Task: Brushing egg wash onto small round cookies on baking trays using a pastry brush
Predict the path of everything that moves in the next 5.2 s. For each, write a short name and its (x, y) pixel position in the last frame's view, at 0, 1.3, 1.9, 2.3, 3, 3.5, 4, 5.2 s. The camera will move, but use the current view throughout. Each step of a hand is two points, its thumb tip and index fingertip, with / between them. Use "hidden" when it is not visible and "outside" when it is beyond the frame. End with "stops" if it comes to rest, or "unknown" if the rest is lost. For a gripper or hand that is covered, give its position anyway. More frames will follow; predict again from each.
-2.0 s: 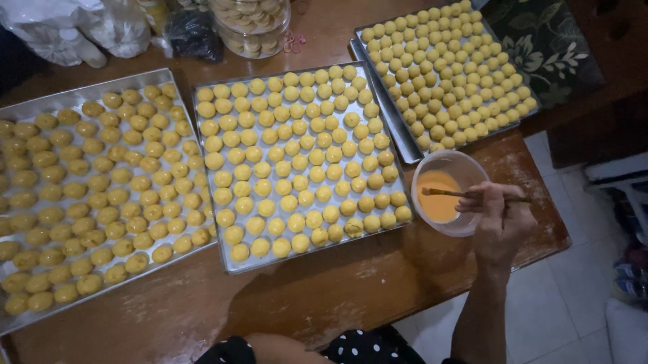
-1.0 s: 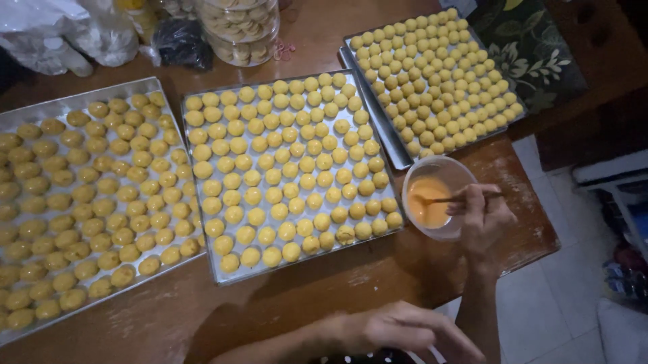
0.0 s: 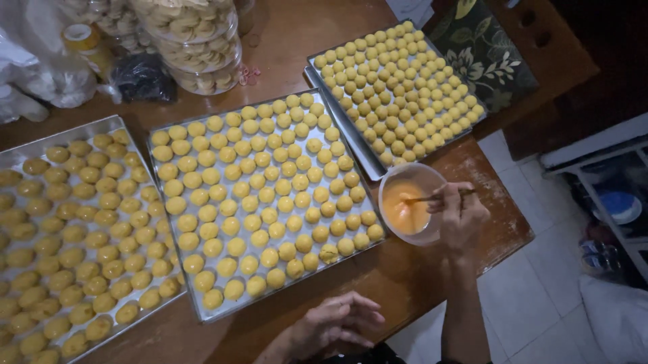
thin wooden pastry brush: (437, 197) (461, 207) (468, 212) (466, 193) (339, 100) (328, 95) (325, 99) (326, 104)
right hand: (450, 183)/(439, 189) (494, 204)/(471, 201) (508, 205)/(485, 208) (515, 191)/(496, 193) (361, 79)/(343, 93) (340, 74)/(327, 88) (336, 77)/(325, 88) (332, 86)/(323, 98)

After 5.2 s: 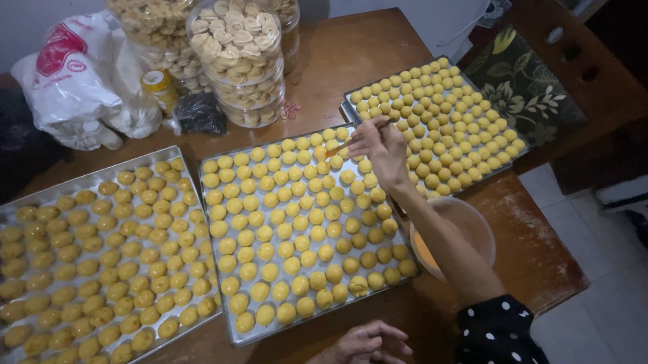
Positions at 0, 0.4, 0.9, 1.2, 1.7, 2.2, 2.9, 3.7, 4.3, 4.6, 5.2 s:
thin wooden pastry brush: (359, 138) (378, 132) (366, 131) (373, 120) (381, 129) (503, 217) (477, 239) (468, 230) (498, 248) (490, 246) (478, 207)
right hand: (366, 122)/(357, 132) (381, 115)/(372, 129) (374, 113)/(365, 124) (378, 103)/(370, 113) (387, 110)/(381, 119) (503, 203)/(485, 215) (479, 227)/(468, 236) (472, 224)/(462, 229) (515, 241)/(501, 241) (519, 238)/(501, 239) (529, 205)/(508, 210)

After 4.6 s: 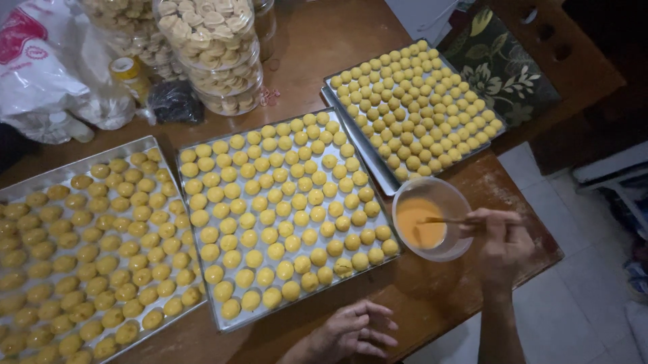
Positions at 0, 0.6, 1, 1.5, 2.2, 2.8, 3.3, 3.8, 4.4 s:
thin wooden pastry brush: (470, 221) (458, 185) (390, 148) (381, 144) (374, 138) (384, 145) (400, 143) (395, 144) (381, 160)
right hand: (496, 212)/(479, 214) (506, 181)/(486, 186) (413, 131)/(393, 142) (394, 126)/(381, 138) (385, 123)/(375, 131) (394, 127)/(382, 141) (409, 125)/(396, 139) (403, 126)/(391, 141) (384, 141)/(376, 156)

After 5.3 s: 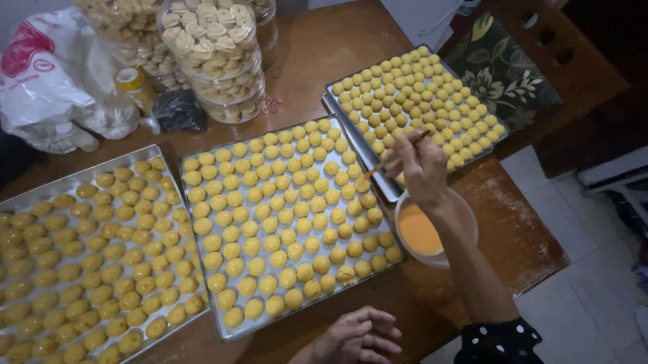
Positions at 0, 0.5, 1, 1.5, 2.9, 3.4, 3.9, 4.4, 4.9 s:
thin wooden pastry brush: (396, 155) (388, 131) (380, 124) (373, 127) (350, 108) (366, 117) (470, 187) (453, 225) (453, 216)
right hand: (403, 136)/(393, 149) (392, 116)/(381, 128) (383, 109)/(376, 121) (375, 109)/(369, 121) (348, 100)/(350, 107) (370, 101)/(368, 110) (458, 183)/(454, 179) (457, 216)/(447, 223) (455, 210)/(446, 215)

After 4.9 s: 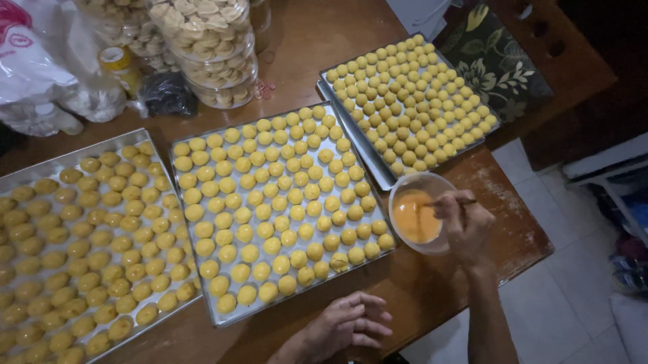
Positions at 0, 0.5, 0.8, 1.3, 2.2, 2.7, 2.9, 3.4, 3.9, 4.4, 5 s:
thin wooden pastry brush: (447, 203) (451, 206) (458, 215) (466, 213) (481, 217) (426, 137) (381, 100) (349, 86) (346, 85) (346, 79) (329, 89)
right hand: (448, 197)/(440, 202) (456, 199)/(446, 205) (464, 206)/(454, 210) (477, 204)/(461, 207) (499, 202)/(488, 208) (447, 125)/(447, 128) (405, 80)/(392, 90) (363, 63)/(352, 78) (356, 64)/(350, 77) (356, 57)/(347, 74) (337, 67)/(330, 79)

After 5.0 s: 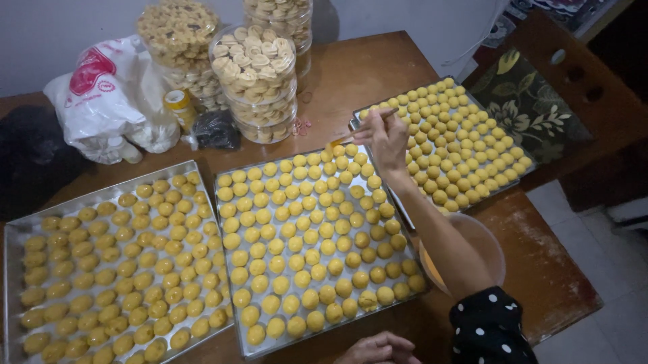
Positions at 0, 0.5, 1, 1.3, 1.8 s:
thin wooden pastry brush: (362, 129) (350, 134) (345, 132) (333, 136) (329, 133)
right hand: (372, 111)/(364, 120) (358, 116)/(350, 126) (351, 113)/(343, 123) (337, 117)/(330, 130) (331, 117)/(326, 126)

